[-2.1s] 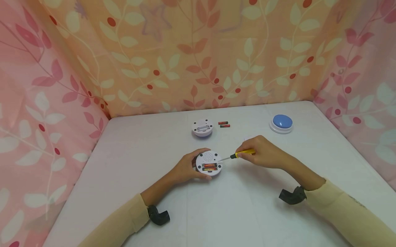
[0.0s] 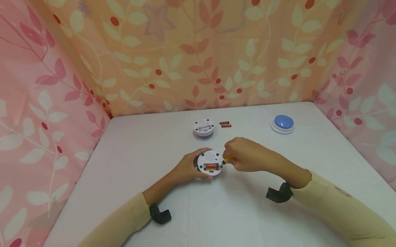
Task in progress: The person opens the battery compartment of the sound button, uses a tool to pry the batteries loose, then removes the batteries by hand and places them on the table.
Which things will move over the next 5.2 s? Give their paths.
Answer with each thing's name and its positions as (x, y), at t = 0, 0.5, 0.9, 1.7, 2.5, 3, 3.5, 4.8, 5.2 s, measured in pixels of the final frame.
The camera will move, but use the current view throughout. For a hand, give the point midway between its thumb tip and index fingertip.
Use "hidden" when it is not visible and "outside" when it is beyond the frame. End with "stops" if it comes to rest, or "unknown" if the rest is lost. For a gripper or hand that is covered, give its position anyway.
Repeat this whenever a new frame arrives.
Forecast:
yellow-handled screwdriver: (228, 159) (233, 161) (236, 161) (239, 164) (235, 162) (236, 161) (236, 162) (229, 161) (228, 162)
right hand: (226, 164) (230, 164) (232, 164) (236, 165) (232, 165) (233, 164) (232, 164) (228, 164) (227, 165)

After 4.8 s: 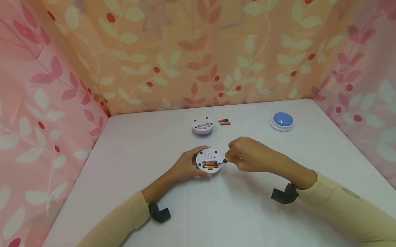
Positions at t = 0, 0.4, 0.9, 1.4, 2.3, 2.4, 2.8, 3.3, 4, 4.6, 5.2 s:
yellow-handled screwdriver: (228, 159) (230, 160) (231, 160) (234, 159) (236, 159) (236, 159) (236, 159) (237, 159) (240, 157) (260, 158) (263, 162)
right hand: (227, 162) (226, 164) (226, 164) (230, 163) (233, 161) (234, 161) (234, 161) (235, 161) (236, 159) (255, 159) (260, 164)

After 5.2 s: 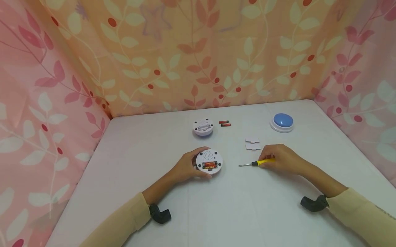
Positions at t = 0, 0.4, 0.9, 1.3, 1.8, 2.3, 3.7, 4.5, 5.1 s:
red and black battery: (210, 163) (210, 163) (210, 163) (210, 163) (211, 163) (210, 163) (227, 132) (226, 127) (227, 127)
right hand: (260, 165) (252, 159) (228, 160) (217, 163) (216, 165) (216, 165) (232, 133) (231, 128) (232, 128)

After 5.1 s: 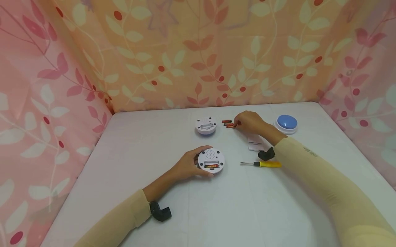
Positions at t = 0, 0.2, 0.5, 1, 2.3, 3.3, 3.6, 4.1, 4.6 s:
right hand: (235, 128) (236, 127) (237, 127) (236, 135) (217, 168) (214, 168) (214, 168) (214, 167) (214, 164)

